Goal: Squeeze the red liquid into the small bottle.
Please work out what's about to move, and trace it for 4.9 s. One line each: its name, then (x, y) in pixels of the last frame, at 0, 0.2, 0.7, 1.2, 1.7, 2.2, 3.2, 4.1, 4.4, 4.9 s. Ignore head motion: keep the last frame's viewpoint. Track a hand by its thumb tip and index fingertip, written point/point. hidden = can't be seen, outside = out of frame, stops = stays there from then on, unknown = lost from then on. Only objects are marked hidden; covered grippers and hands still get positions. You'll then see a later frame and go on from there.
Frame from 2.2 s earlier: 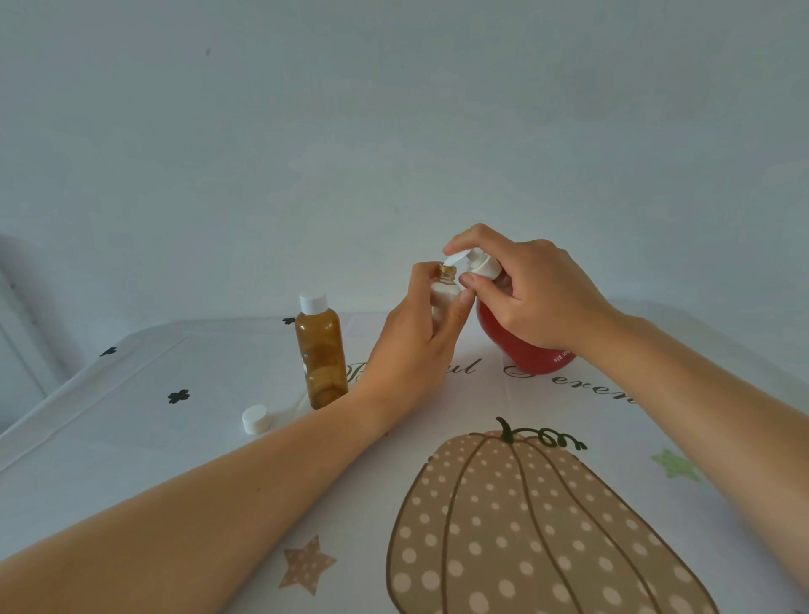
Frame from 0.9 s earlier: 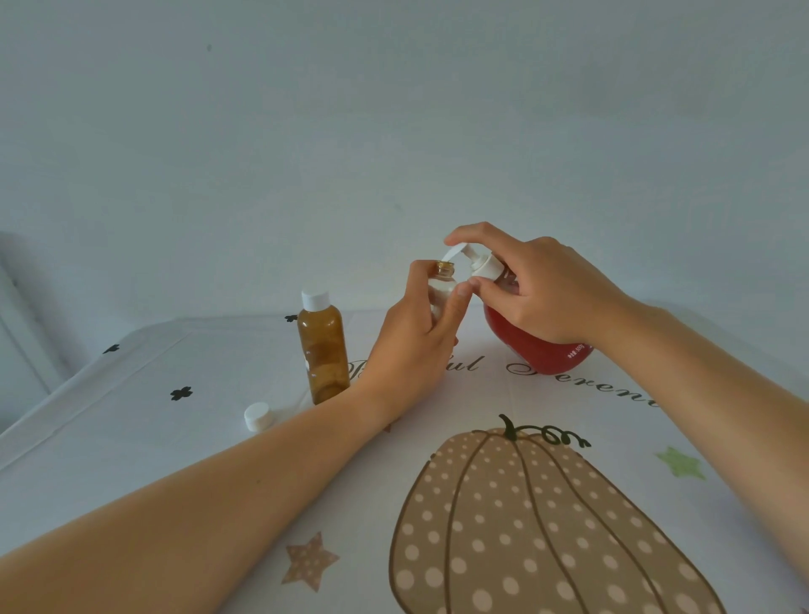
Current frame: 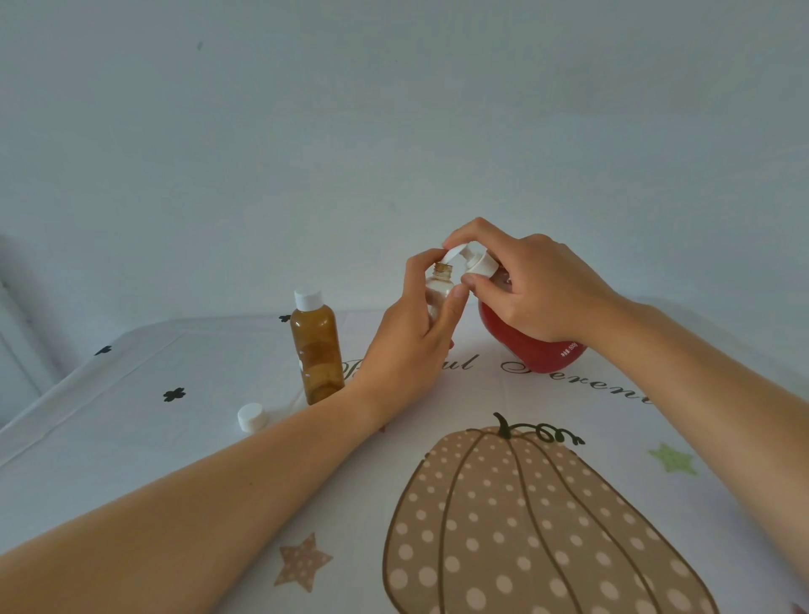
left hand: (460, 283)/(444, 248) (459, 282)/(442, 254) (460, 282)/(444, 260) (457, 282)/(441, 257) (455, 280)/(438, 257) (462, 283)/(448, 263) (454, 278)/(438, 257) (455, 276)/(439, 266) stops
right hand: (468, 273)/(450, 246) (466, 272)/(445, 242) (467, 271)/(448, 245) (467, 271)/(442, 235) (466, 272)/(441, 238) (466, 270)/(451, 250) (465, 271)/(438, 238) (466, 270)/(440, 235) (467, 271)/(448, 246) (467, 272)/(436, 234)

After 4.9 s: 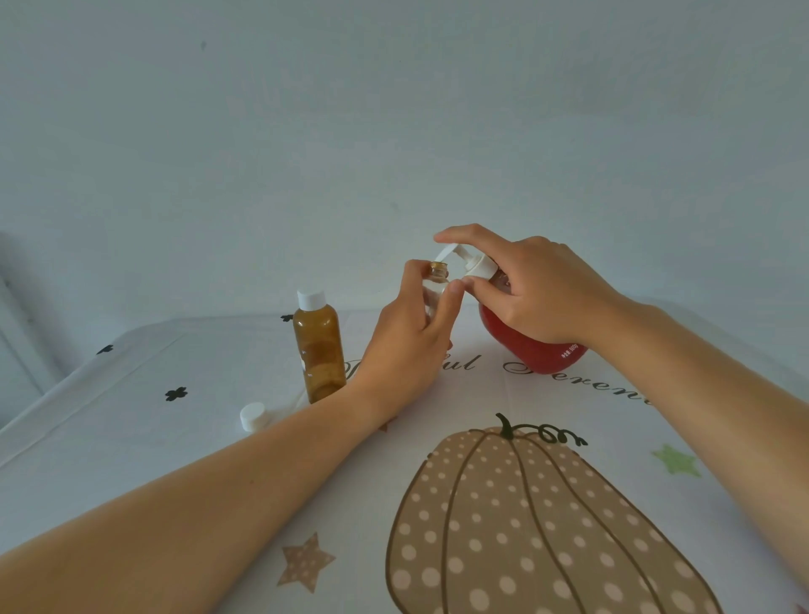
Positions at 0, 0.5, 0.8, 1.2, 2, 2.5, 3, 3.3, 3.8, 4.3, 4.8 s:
right hand: (470, 272)/(439, 234) (470, 271)/(442, 238) (470, 271)/(443, 238) (470, 270)/(444, 238) (469, 271)/(443, 237) (467, 273)/(450, 248) (469, 271)/(438, 231) (467, 272)/(450, 246) (469, 271)/(444, 236) stops

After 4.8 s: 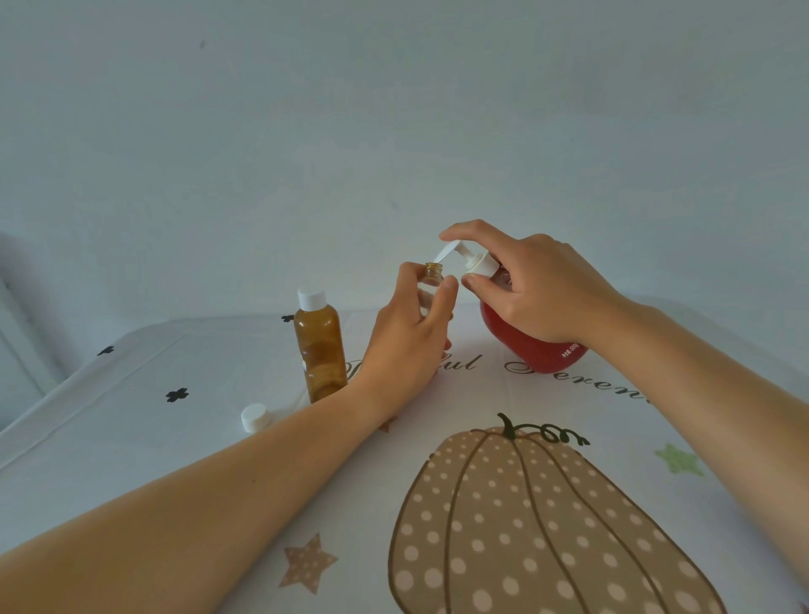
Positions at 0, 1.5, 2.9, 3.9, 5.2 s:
left hand: (447, 271)/(440, 274) (456, 279)/(449, 282) (451, 274)/(448, 276) (458, 276)/(454, 280) (463, 280)/(454, 282)
right hand: (469, 271)/(444, 234) (465, 273)/(450, 251) (467, 273)/(443, 240) (466, 272)/(451, 245) (468, 273)/(453, 246)

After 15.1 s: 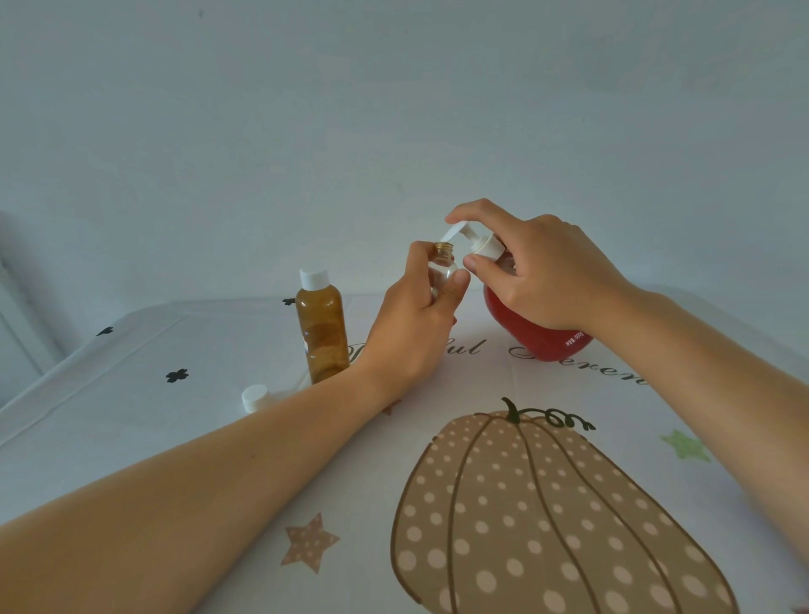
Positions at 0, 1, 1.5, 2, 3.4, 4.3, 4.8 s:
small clear bottle: (436, 291) (434, 290) (441, 293) (435, 290) (439, 304) (444, 308) (439, 312)
left hand: (461, 263)/(452, 257) (460, 261)/(450, 253) (465, 267)/(458, 261) (461, 262)/(452, 255) (414, 236)/(456, 283) (435, 250)/(459, 272) (434, 248)/(451, 261)

